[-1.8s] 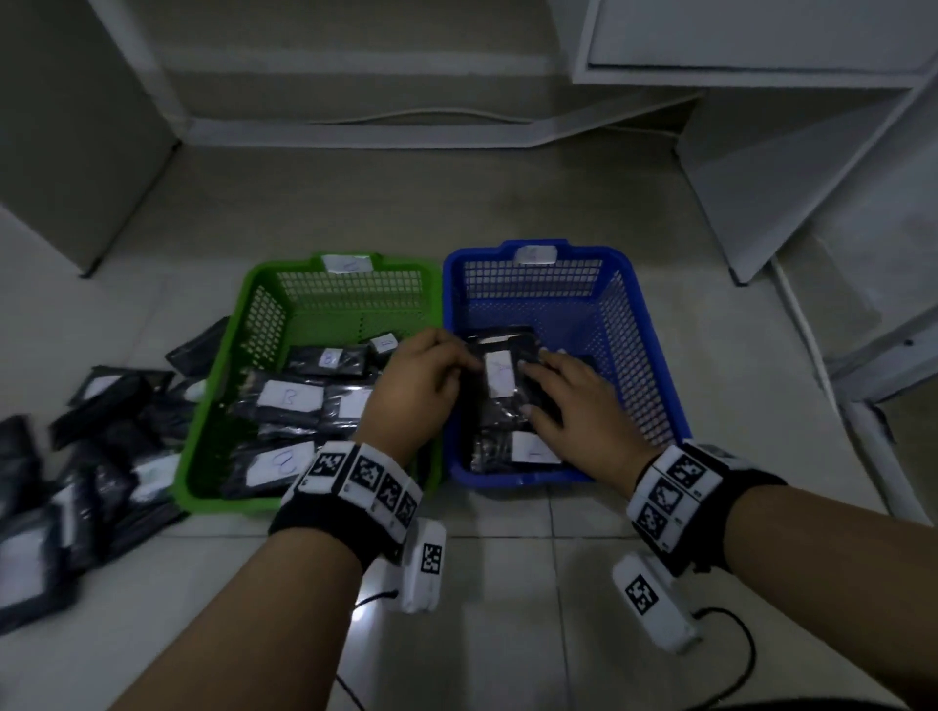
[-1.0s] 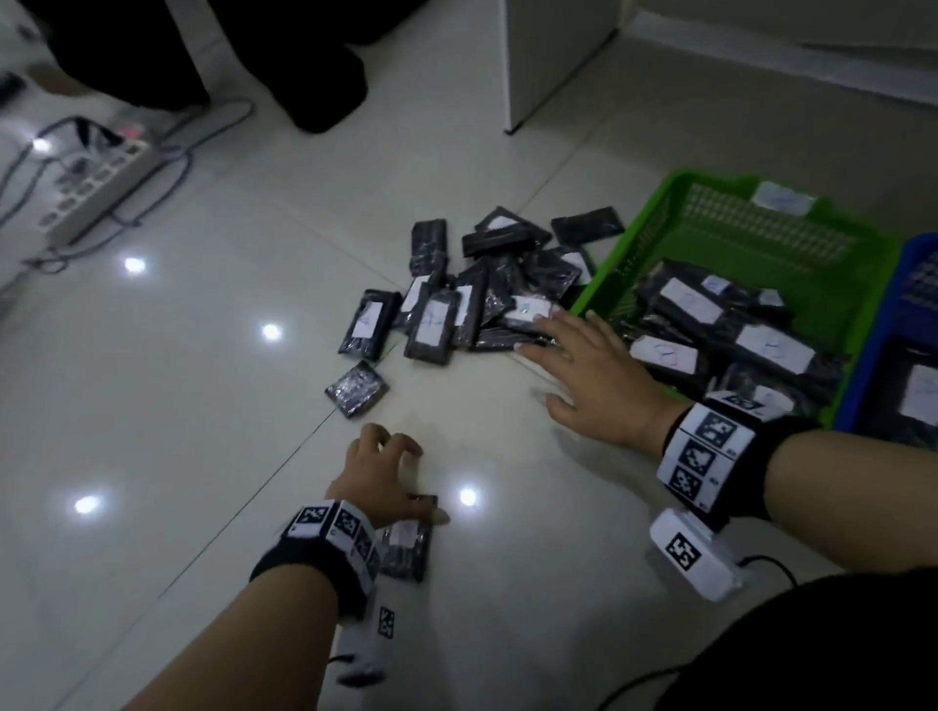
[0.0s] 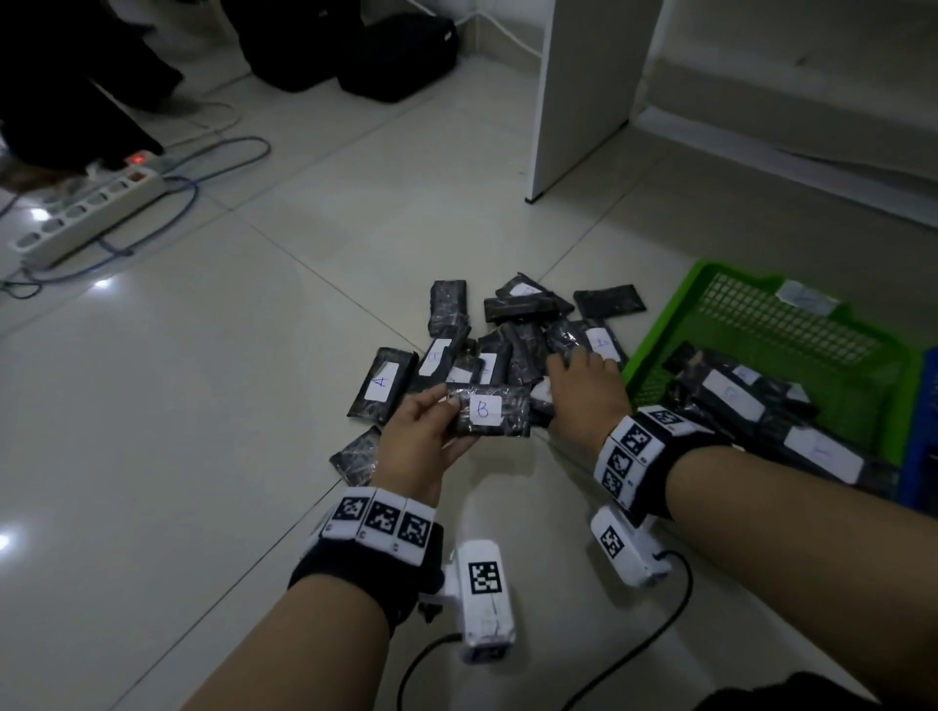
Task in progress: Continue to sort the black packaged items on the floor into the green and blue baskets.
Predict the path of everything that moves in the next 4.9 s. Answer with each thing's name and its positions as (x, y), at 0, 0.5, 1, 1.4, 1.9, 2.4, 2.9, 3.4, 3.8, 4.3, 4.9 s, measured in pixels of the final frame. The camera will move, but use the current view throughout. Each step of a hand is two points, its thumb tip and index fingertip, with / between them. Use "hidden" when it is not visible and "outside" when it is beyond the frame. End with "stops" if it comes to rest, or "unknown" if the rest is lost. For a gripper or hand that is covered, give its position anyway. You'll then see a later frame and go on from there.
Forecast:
shiny black packet labelled B: (488, 410) (601, 377) (736, 370) (744, 342) hidden hidden hidden hidden hidden hidden hidden
small black packet with white label: (542, 394) (731, 323) (768, 374) hidden hidden hidden hidden hidden hidden hidden hidden
black packet labelled A: (460, 374) (460, 374) (460, 374) (460, 374) (455, 386) (451, 397) (479, 361) (601, 277) (747, 295) (856, 381) outside
black packet labelled B: (523, 353) (523, 353) (523, 353) (523, 353) (523, 353) (520, 352) (528, 320) (678, 251) (869, 321) hidden hidden
left hand: (457, 403)/(453, 389) (577, 376)/(569, 353) (708, 364)/(696, 346) (713, 331)/(713, 310) (562, 285)/(567, 283) (465, 387)/(461, 352) (480, 323)/(473, 328) (586, 240)/(590, 228) (723, 267)/(720, 258) (840, 359)/(829, 348) (906, 480)/(906, 430)
right hand: (556, 420)/(557, 372) (718, 335)/(730, 318) (789, 366)/(763, 367) (761, 338)/(762, 335) (685, 304)/(671, 293) (516, 358)/(530, 342) (548, 330)/(543, 317) (723, 265)/(728, 246) (932, 325)/(934, 313) (935, 389)/(907, 396) outside

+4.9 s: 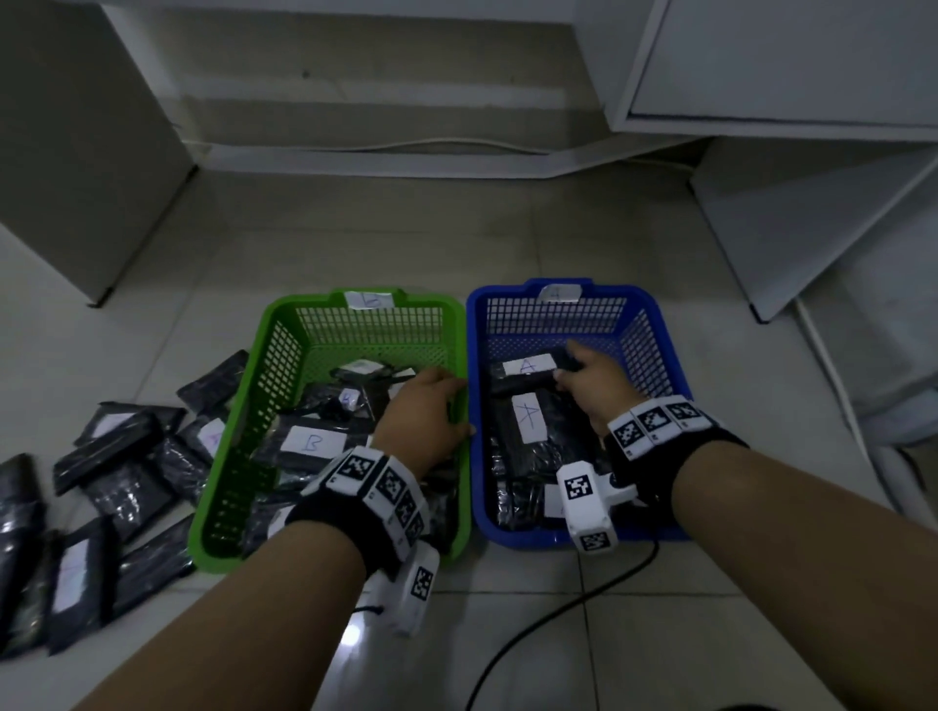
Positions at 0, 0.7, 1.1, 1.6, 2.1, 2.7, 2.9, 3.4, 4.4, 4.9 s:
long black packet labelled A: (81, 581) (81, 581) (81, 581) (74, 581) (40, 512) (193, 352) (294, 339) (449, 351) (461, 370) (468, 380)
slim black packet labelled B: (180, 468) (180, 468) (180, 468) (157, 458) (120, 418) (301, 292) (396, 332) (520, 354) hidden hidden
left hand: (474, 426)/(465, 379) (175, 412)/(192, 393) (49, 496)/(81, 462) (65, 602)/(71, 528) (27, 497)/(26, 489) (168, 351)/(163, 317) (267, 342)/(255, 316) (425, 353)/(408, 331) (364, 373)/(385, 367) (135, 593)/(124, 552)
right hand: (553, 374)/(560, 347) (355, 390)/(344, 366) (170, 489)/(163, 454) (174, 477)/(178, 446) (135, 451)/(127, 430) (318, 327)/(302, 279) (400, 362)/(389, 322) (540, 350)/(523, 344) (475, 378)/(464, 345) (183, 493)/(174, 452)

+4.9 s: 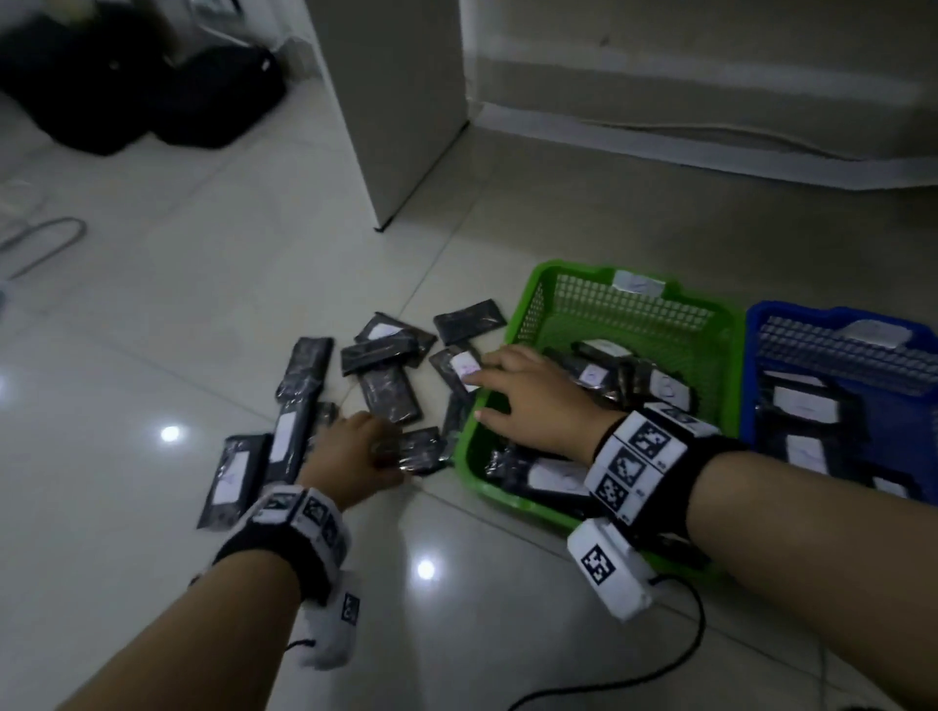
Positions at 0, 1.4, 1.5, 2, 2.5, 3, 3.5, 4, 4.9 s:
black packet labelled B: (409, 450) (381, 399) (382, 394) (445, 320) (636, 353) (676, 409) stops
black packet labelled A: (460, 369) (447, 390) (444, 393) (530, 297) (780, 327) (833, 418) (820, 407) stops
narrow black packet with white label: (286, 437) (286, 437) (286, 437) (286, 437) (286, 437) (286, 437) (286, 437) (305, 421) (341, 390)
shiny black packet labelled A: (454, 425) (454, 425) (454, 425) (454, 425) (454, 425) (454, 425) (439, 441) (421, 457) (436, 378)
left hand: (406, 477)/(394, 439) (355, 414)/(357, 391) (354, 408)/(351, 386) (410, 327)/(404, 323) (614, 345)/(613, 323) (658, 391)/(663, 369) (542, 375)/(556, 366) (310, 424)/(330, 409) (322, 408)/(328, 387)
right hand: (473, 413)/(465, 374) (462, 415)/(455, 343) (460, 410)/(459, 356) (540, 307)/(555, 280) (831, 331)/(841, 336) (871, 434)/(886, 421) (627, 402)/(628, 361) (405, 449)/(410, 417) (426, 369)/(434, 358)

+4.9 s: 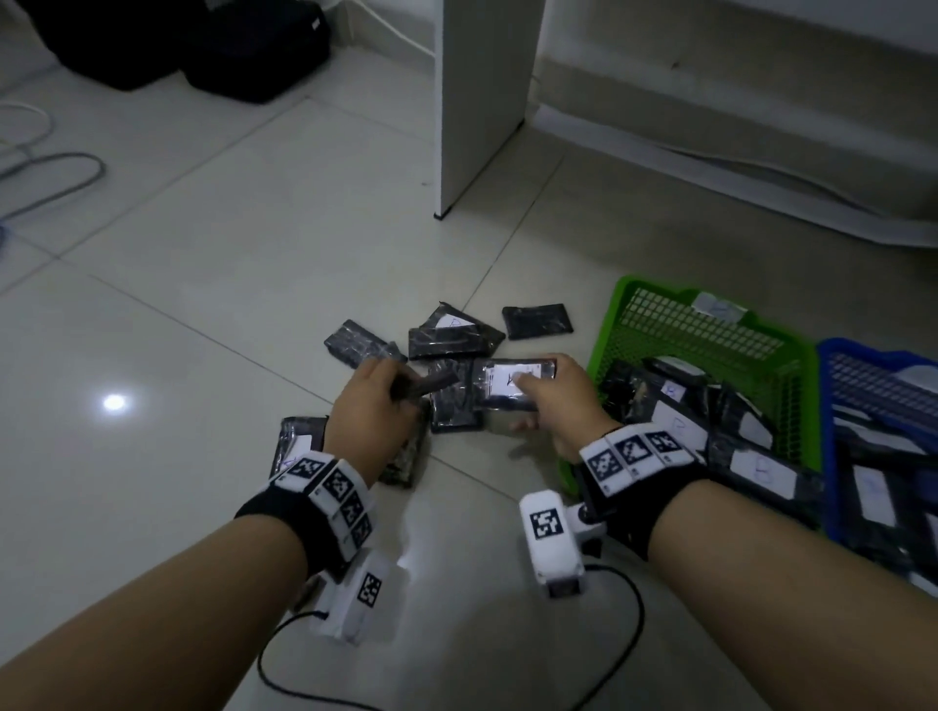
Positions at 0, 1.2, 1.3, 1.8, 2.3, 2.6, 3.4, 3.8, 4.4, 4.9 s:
narrow black packet with white label: (427, 386) (744, 364) (755, 385) hidden hidden hidden hidden hidden hidden hidden
shiny black packet labelled A: (516, 381) (808, 386) (834, 402) (884, 438) (869, 433) (869, 433) (869, 433) (869, 433) (869, 433) hidden
narrow dark packet labelled A: (403, 456) (403, 456) (403, 456) (403, 456) (403, 456) (403, 456) (405, 432) (398, 423) (468, 311) (799, 258)
wide black packet labelled A: (456, 402) (456, 402) (456, 402) (456, 402) (456, 402) (456, 402) (449, 389) (463, 408) (516, 336) (808, 322)
left hand: (407, 403)/(416, 381) (737, 367)/(731, 339) (741, 384)/(736, 362) (746, 426)/(755, 409) (673, 392)/(676, 375) (525, 377)/(533, 375) (411, 465)/(421, 429) (394, 456)/(380, 424) (448, 331)/(456, 310) (768, 259)/(768, 253)
right hand: (519, 372)/(526, 362) (855, 389)/(847, 377) (886, 405)/(882, 393) (935, 456)/(932, 451) (814, 423)/(804, 396) (643, 429)/(626, 386) (453, 444)/(428, 399) (463, 439)/(449, 406) (550, 327)/(536, 324) (870, 319)/(870, 327)

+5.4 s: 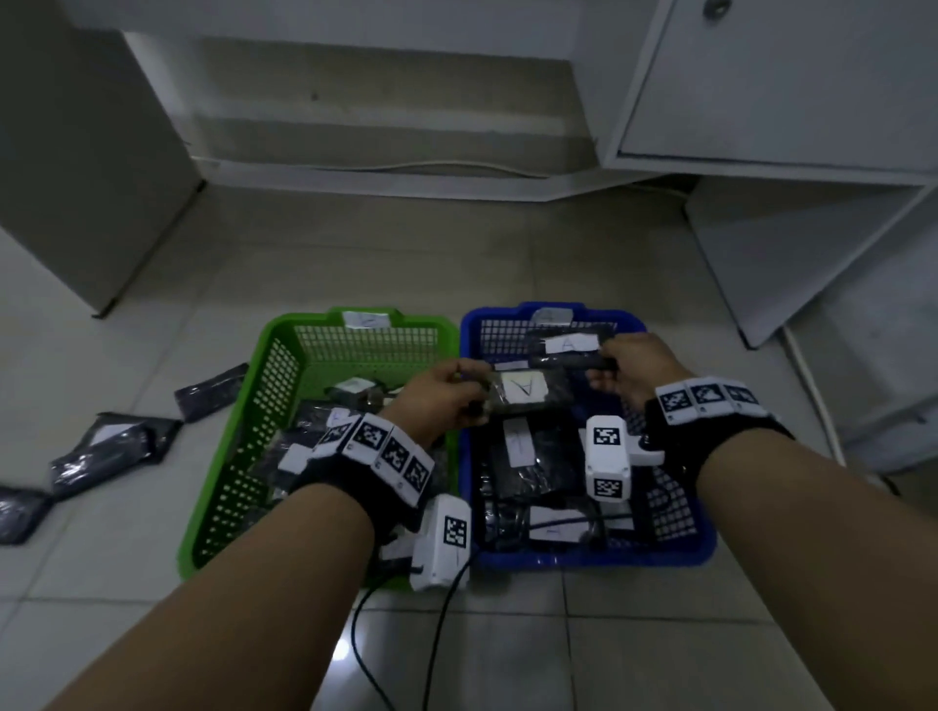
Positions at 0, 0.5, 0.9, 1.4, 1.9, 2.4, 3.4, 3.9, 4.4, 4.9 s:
narrow dark packet labelled A: (525, 388) (544, 450) hidden hidden hidden hidden hidden hidden hidden hidden
wide black packet labelled A: (570, 346) (516, 361) hidden hidden hidden hidden hidden hidden hidden hidden
small square black packet labelled B: outside outside outside outside outside outside (153, 343) (339, 389) (318, 405) (297, 417)
black packet labelled A: hidden hidden hidden hidden outside outside (242, 356) (485, 358) (482, 362) (465, 365)
left hand: (483, 398)/(491, 382) (496, 455)/(497, 427) (345, 438)/(365, 402) outside outside outside (184, 392)/(184, 319) (345, 421)/(326, 370) (324, 427)/(303, 399) (232, 425)/(242, 419)
right hand: (597, 355)/(590, 349) (543, 379)/(537, 368) (440, 358)/(415, 349) (28, 584)/(0, 531) outside outside (267, 343)/(265, 344) (513, 363)/(508, 365) (497, 388)/(508, 371) (363, 397)/(350, 394)

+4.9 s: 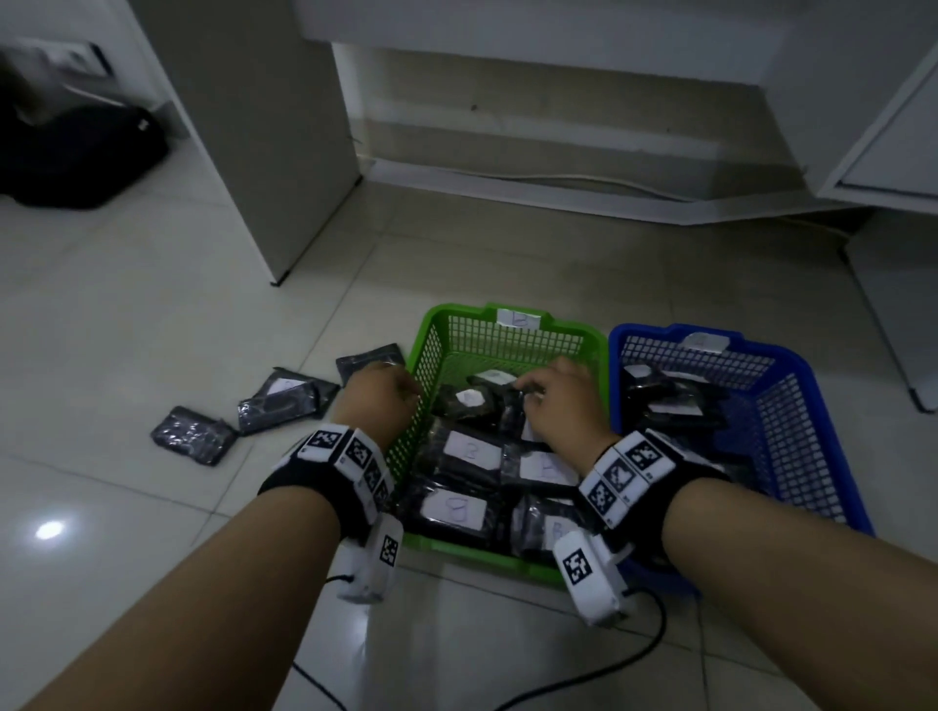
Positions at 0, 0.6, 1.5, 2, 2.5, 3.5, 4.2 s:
long black packet labelled B: (277, 408) (292, 405) (297, 362) (357, 317) (493, 366) (503, 383) hidden
flat black packet labelled A: (368, 361) (351, 371) (355, 385) (424, 329) (594, 355) (649, 372) hidden
left hand: (413, 398)/(418, 395) (263, 422)/(269, 394) (283, 376)/(277, 369) (338, 335)/(330, 323) (475, 372)/(460, 360) (507, 383)/(505, 372) (226, 373)/(238, 357)
right hand: (531, 394)/(517, 389) (368, 395)/(355, 359) (373, 383)/(364, 367) (438, 360)/(424, 308) (593, 384)/(606, 342) (648, 368)/(670, 372) (373, 398)/(357, 352)

